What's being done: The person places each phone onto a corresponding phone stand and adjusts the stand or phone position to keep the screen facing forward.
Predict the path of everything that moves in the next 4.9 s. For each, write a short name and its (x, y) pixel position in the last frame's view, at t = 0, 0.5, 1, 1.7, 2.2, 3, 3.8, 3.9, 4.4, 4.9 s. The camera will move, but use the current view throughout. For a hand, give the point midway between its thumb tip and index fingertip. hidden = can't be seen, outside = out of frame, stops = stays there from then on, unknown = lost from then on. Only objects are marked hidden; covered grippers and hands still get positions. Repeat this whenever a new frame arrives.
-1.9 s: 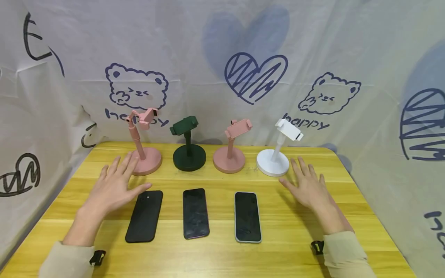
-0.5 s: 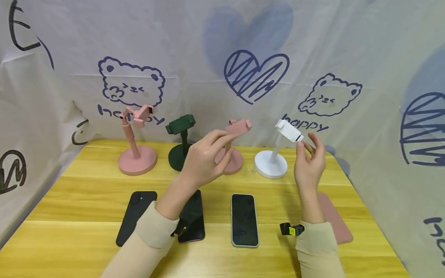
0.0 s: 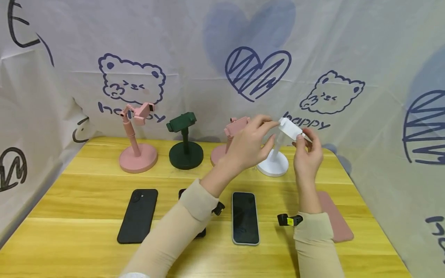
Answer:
left hand: (273, 130) (287, 121) (281, 124) (278, 125) (277, 125) (278, 126) (280, 129) stops
right hand: (296, 132) (296, 132) (295, 132) (297, 135) (281, 138) (279, 138) (279, 138) (279, 139) (287, 142) (300, 168)

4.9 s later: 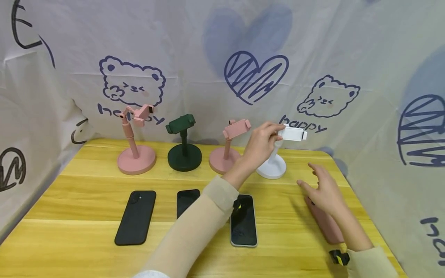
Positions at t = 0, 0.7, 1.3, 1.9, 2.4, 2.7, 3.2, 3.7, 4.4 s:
phone in pink case: (325, 222) (326, 219) (326, 218) (322, 214) (309, 194) (296, 180) (278, 170) (258, 163) (246, 157)
left hand: (279, 131) (279, 132) (278, 132) (279, 131) (280, 132) (276, 129) (260, 140) (246, 145) (236, 146)
right hand: (297, 170) (312, 203) (313, 205) (310, 202) (301, 187) (291, 179) (274, 169) (254, 163) (244, 161)

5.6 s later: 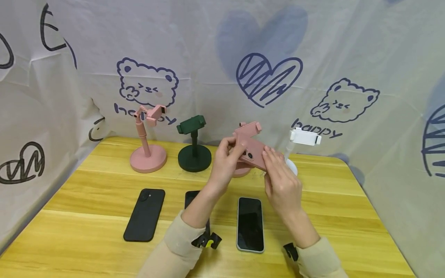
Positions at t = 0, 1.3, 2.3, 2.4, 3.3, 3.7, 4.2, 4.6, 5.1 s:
phone in pink case: (257, 154) (267, 153) (267, 157) (267, 158) (272, 157) (282, 147) (302, 125) (319, 110) (329, 104)
left hand: (241, 141) (252, 149) (251, 150) (251, 151) (253, 146) (255, 132) (268, 127) (282, 126) (291, 126)
right hand: (262, 158) (264, 161) (266, 158) (266, 159) (272, 157) (281, 147) (299, 127) (315, 113) (325, 107)

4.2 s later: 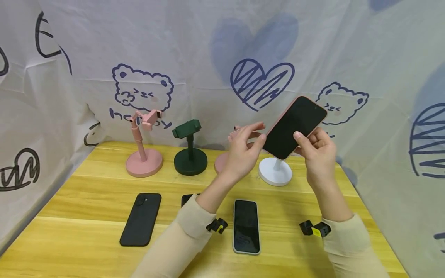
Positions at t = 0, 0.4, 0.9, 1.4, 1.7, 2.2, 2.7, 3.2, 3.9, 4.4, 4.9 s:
white phone stand: (277, 164) (277, 164) (277, 164) (286, 151) (285, 151) stops
phone in pink case: (294, 128) (310, 113) (320, 108) (319, 111) (313, 114) (311, 115) (312, 117) (312, 117) (311, 117) (310, 118) (308, 119)
left hand: (261, 130) (275, 129) (284, 128) (283, 135) (283, 136) (283, 135) (283, 137) (282, 136) (280, 135) stops
right hand: (292, 130) (306, 116) (316, 111) (313, 113) (310, 115) (306, 118) (306, 121) stops

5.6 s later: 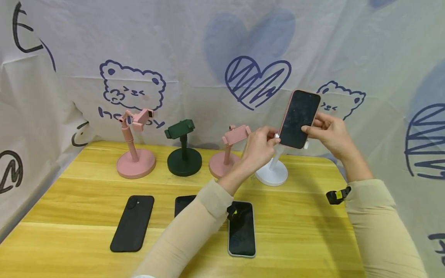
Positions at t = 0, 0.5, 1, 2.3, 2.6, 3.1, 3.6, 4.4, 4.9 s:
white phone stand: (278, 154) (277, 154) (277, 154) (278, 155) (279, 156) (279, 157) (276, 161) stops
phone in pink case: (300, 119) (299, 119) (298, 119) (296, 122) (297, 123) (295, 127) (293, 135) stops
right hand: (296, 123) (308, 107) (306, 105) (304, 108) (305, 109) (303, 115) (302, 122) (302, 125) (302, 134)

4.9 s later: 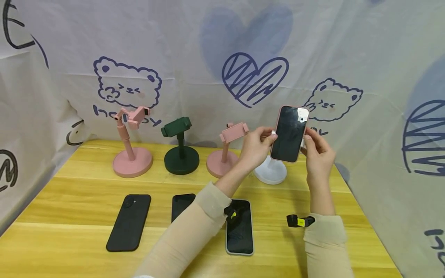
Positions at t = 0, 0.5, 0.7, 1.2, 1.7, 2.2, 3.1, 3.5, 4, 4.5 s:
white phone stand: (271, 160) (275, 162) (275, 163) (275, 163) (275, 163) (279, 166) stops
left hand: (271, 133) (266, 138) (263, 140) (222, 123) (221, 131) stops
right hand: (300, 132) (297, 138) (297, 139) (297, 139) (297, 138) (299, 133) (250, 125) (244, 126) (243, 127) (242, 131)

